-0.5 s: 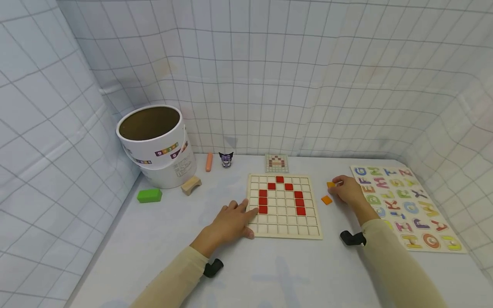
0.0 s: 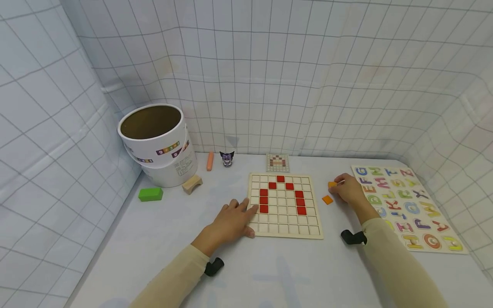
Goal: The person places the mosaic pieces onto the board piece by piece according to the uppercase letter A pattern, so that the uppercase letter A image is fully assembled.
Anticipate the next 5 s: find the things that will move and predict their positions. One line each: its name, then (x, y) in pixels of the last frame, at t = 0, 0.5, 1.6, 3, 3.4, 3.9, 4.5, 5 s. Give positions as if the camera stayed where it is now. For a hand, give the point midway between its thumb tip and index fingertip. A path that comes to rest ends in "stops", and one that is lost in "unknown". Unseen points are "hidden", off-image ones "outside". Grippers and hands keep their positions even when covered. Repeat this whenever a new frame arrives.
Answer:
orange square mosaic tile: (332, 185) (330, 182) (275, 200) stops
orange square mosaic tile: (327, 199) (327, 199) (327, 199) (327, 199) (328, 200) (327, 201) (328, 191) (316, 189)
right hand: (324, 186) (323, 181) (266, 200) (322, 201) (319, 200) (318, 201) (320, 190) (307, 188)

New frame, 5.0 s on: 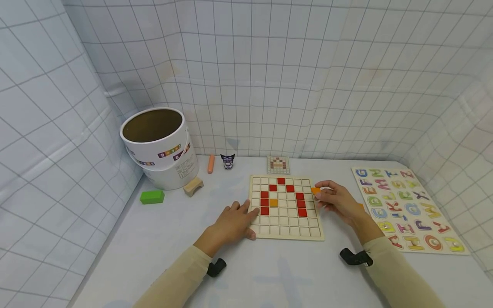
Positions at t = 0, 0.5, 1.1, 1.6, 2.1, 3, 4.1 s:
orange square mosaic tile: (316, 191) (286, 201) (283, 203) stops
orange square mosaic tile: (359, 207) (359, 207) (359, 207) (359, 207) (355, 207) hidden (302, 197)
right hand: (307, 190) (278, 201) (291, 190) (352, 194) (346, 207) (337, 196) (293, 198)

